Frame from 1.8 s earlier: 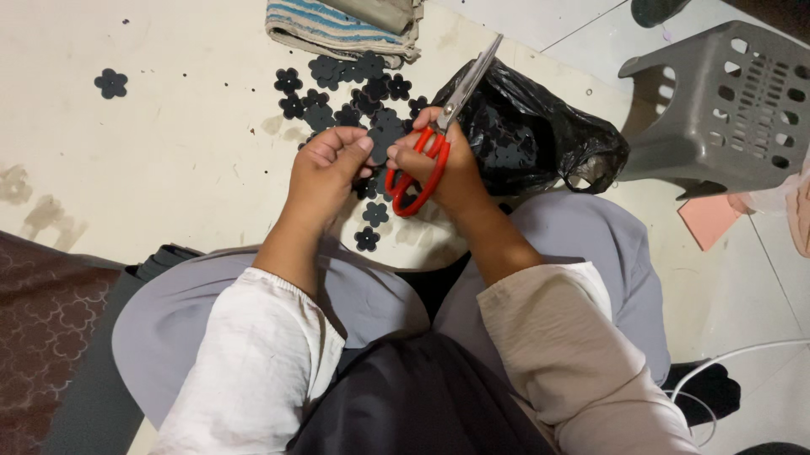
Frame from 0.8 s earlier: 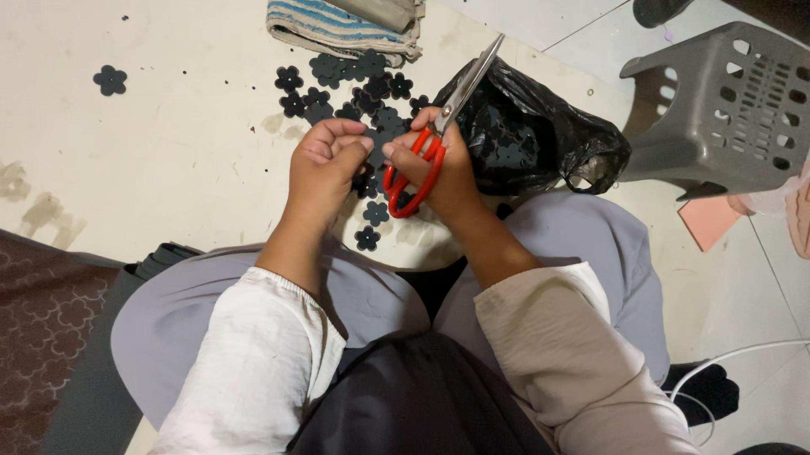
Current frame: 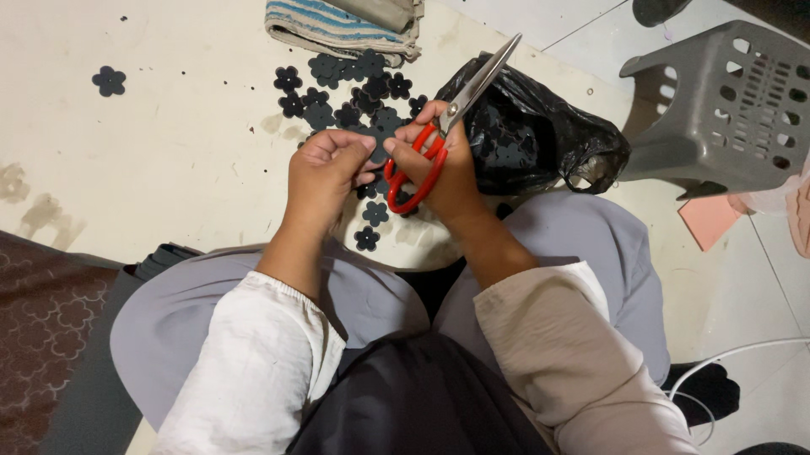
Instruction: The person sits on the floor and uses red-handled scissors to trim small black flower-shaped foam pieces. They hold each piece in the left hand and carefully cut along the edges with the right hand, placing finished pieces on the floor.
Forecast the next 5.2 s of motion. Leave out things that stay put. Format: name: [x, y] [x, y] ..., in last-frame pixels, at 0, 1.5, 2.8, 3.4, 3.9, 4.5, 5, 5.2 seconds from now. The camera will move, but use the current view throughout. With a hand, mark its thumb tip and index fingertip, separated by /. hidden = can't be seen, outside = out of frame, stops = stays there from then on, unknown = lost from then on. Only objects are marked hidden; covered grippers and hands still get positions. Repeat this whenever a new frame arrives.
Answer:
red-handled scissors: [443, 126] [425, 162] [410, 174] [418, 173] [420, 172] [424, 169] [412, 175] [430, 165]
black foam flower: [380, 150] [369, 181] [361, 200] [369, 195] [370, 192] [372, 184] [372, 188] [377, 189]
left hand: [359, 136]/[359, 138] [369, 184]/[369, 182] [349, 194]/[359, 191] [358, 185]/[361, 194] [359, 187]/[362, 189] [364, 190]/[371, 195] [360, 181]/[367, 197] [349, 181]/[356, 191]
right hand: [384, 141]/[411, 115] [376, 178]/[403, 155] [373, 194]/[393, 173] [381, 190]/[400, 169] [383, 192]/[402, 169] [392, 185]/[405, 166] [383, 198]/[395, 171] [391, 185]/[411, 165]

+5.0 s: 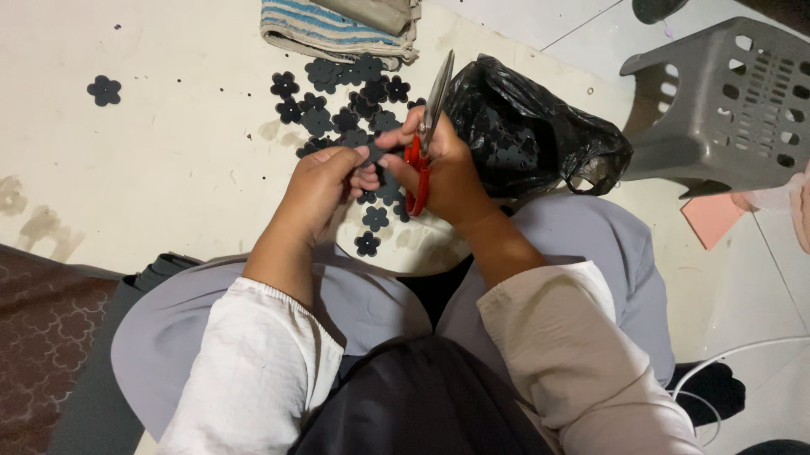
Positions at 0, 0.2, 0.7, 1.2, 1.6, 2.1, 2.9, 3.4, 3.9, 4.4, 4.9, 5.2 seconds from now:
red-handled scissors: [425, 134] [447, 123] [426, 124] [472, 126] [576, 116] [457, 154] [448, 141] [465, 134] [451, 139] [463, 133] [476, 132] [464, 135]
black foam flower: [376, 152] [383, 152] [375, 151] [415, 134] hidden hidden hidden hidden hidden hidden hidden hidden
left hand: [362, 143]/[370, 163] [349, 142]/[358, 156] [364, 150]/[364, 152] [348, 149]/[351, 122] [351, 166]/[354, 157] [398, 180]/[388, 166] [385, 139]/[392, 155] [378, 137]/[392, 153] [387, 137]/[391, 157] [390, 146]/[402, 163] [392, 156]/[399, 155] [389, 157]/[399, 154]
right hand: [389, 163]/[405, 129] [399, 147]/[424, 123] [390, 152]/[412, 127] [428, 137]/[453, 118] [525, 117]/[558, 99] [427, 175]/[442, 148] [409, 168]/[425, 141] [427, 155]/[445, 132] [412, 160]/[432, 136] [416, 152]/[442, 128] [423, 148]/[453, 127] [415, 157]/[442, 130]

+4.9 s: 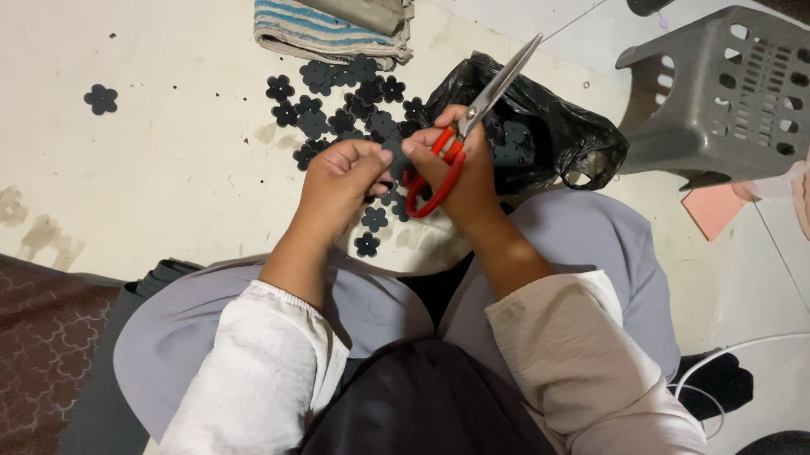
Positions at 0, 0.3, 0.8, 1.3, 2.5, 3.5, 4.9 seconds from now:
red-handled scissors: [462, 128] [450, 131] [456, 129] [444, 131] [434, 137] [450, 130] [557, 107]
black foam flower: [396, 157] [390, 165] [395, 160] [385, 156] [382, 162] [387, 156] [499, 112]
left hand: [381, 155]/[388, 154] [378, 156]/[388, 153] [389, 160]/[390, 148] [377, 161]/[376, 126] [369, 153]/[377, 145] [374, 152]/[374, 127] [331, 141]/[340, 114]
right hand: [411, 145]/[440, 124] [404, 155]/[429, 128] [409, 152]/[434, 125] [399, 162]/[424, 133] [392, 169]/[414, 137] [410, 157]/[431, 128] [507, 119]/[539, 98]

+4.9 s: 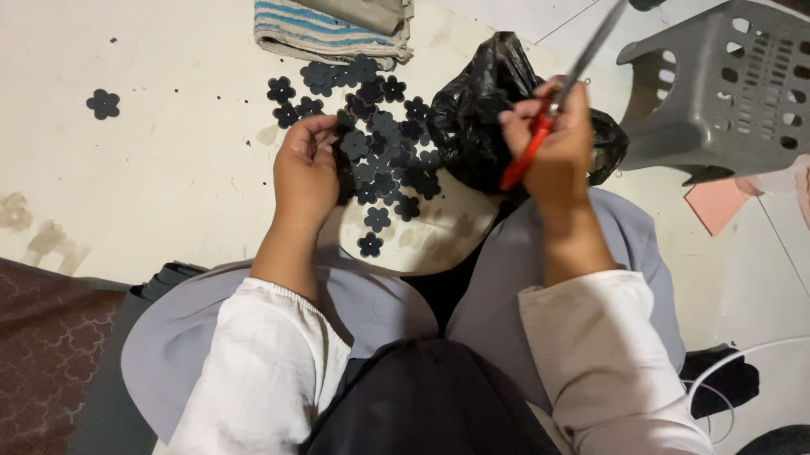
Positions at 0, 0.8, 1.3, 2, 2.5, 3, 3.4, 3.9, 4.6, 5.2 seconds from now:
red-handled scissors: [557, 102] [470, 116] [432, 143] [432, 145] [439, 130] [455, 130] [441, 125] [435, 131] [444, 128] [445, 128]
black foam flower: hidden hidden [372, 166] [364, 163] [372, 161] [371, 149] [378, 156] [371, 166] [371, 150] [368, 147]
left hand: [331, 141]/[339, 114] [359, 190]/[336, 172] [364, 160]/[360, 130] [354, 164]/[358, 163] [378, 169]/[372, 160] [375, 168]/[371, 153] [357, 154]/[366, 165] [345, 153]/[358, 160] [348, 154]/[357, 151] [381, 166]/[379, 164]
right hand: [506, 116]/[538, 93] [437, 139]/[456, 111] [389, 177]/[409, 144] [384, 175]/[408, 146] [394, 159]/[417, 128] [412, 143]/[429, 125] [398, 153]/[419, 124] [390, 170]/[410, 127] [392, 158]/[416, 129] [398, 148]/[417, 126]

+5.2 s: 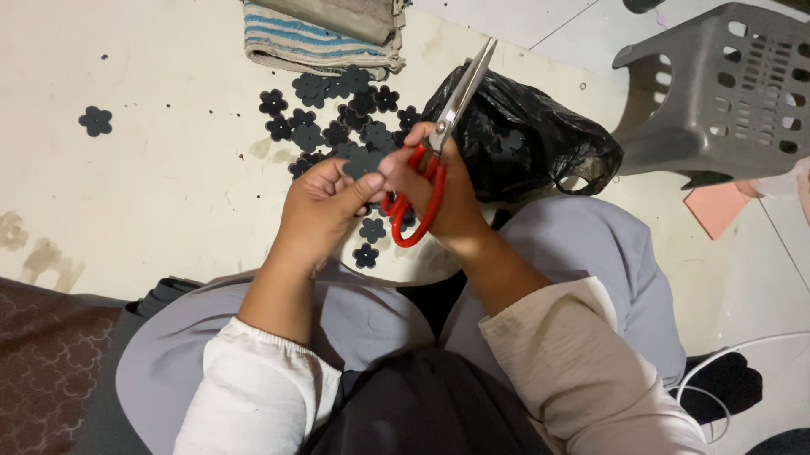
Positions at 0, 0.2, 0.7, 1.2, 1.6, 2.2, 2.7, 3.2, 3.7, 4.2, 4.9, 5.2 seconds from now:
red-handled scissors: [437, 142] [434, 141] [595, 110] [487, 117] [436, 140] [442, 139] [444, 137] [443, 138] [448, 135] [448, 135] [440, 141] [423, 165]
black foam flower: hidden hidden hidden hidden [373, 166] [381, 167] [382, 162] [381, 162] [389, 162] [385, 159] [382, 163] [371, 149]
left hand: [375, 180]/[372, 178] [382, 187]/[365, 192] [327, 162]/[333, 146] [343, 168]/[339, 160] [361, 172]/[364, 153] [351, 151]/[356, 146] [378, 164]/[374, 184] [382, 177]/[380, 177] [327, 165]/[342, 130] [305, 126]/[343, 140] [357, 148]/[378, 159] [371, 165]/[383, 142]
right hand: [391, 163]/[410, 140] [384, 175]/[407, 142] [532, 117]/[582, 94] [443, 140]/[469, 116] [393, 170]/[413, 146] [395, 169]/[419, 143] [399, 165]/[420, 139] [399, 165]/[419, 139] [405, 161]/[425, 138] [405, 159]/[422, 136] [391, 170]/[417, 138] [383, 180]/[403, 150]

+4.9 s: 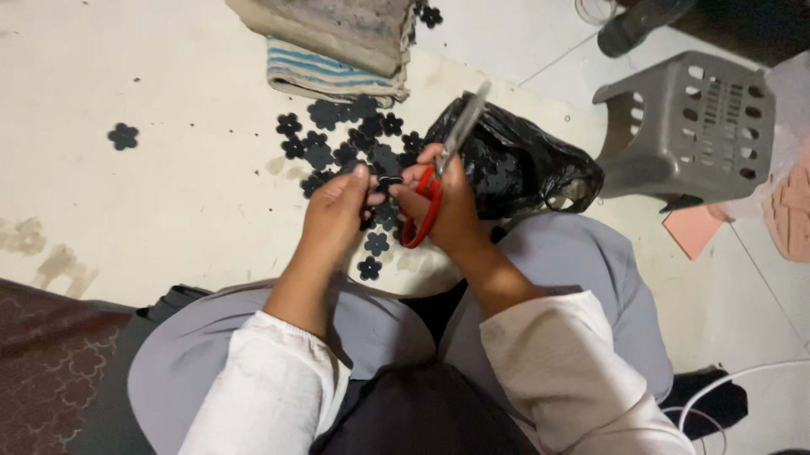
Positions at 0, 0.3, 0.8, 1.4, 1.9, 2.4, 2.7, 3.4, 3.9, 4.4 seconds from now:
red-handled scissors: [440, 166] [426, 185] [445, 186] [416, 196] [509, 135] [425, 163] [417, 172] [416, 176] [429, 168] [430, 168]
black foam flower: [387, 185] [380, 170] [379, 221] [377, 216] hidden hidden hidden hidden hidden hidden
black foam flower: hidden hidden hidden hidden hidden hidden [360, 183] [371, 207] [380, 189] [383, 200]
left hand: [365, 170]/[382, 181] [380, 183]/[390, 164] [379, 232]/[381, 212] [343, 196]/[360, 212] [351, 193]/[349, 184] [366, 204]/[356, 196] [366, 191]/[357, 178] [362, 173]/[370, 198] [372, 202]/[374, 190] [372, 189]/[377, 191]
right hand: [395, 191]/[420, 162] [390, 198]/[409, 171] [397, 214]/[418, 181] [391, 221]/[401, 188] [471, 150]/[503, 131] [405, 186]/[426, 151] [391, 200]/[401, 166] [384, 213]/[397, 182] [394, 199]/[410, 171] [390, 198]/[409, 174]

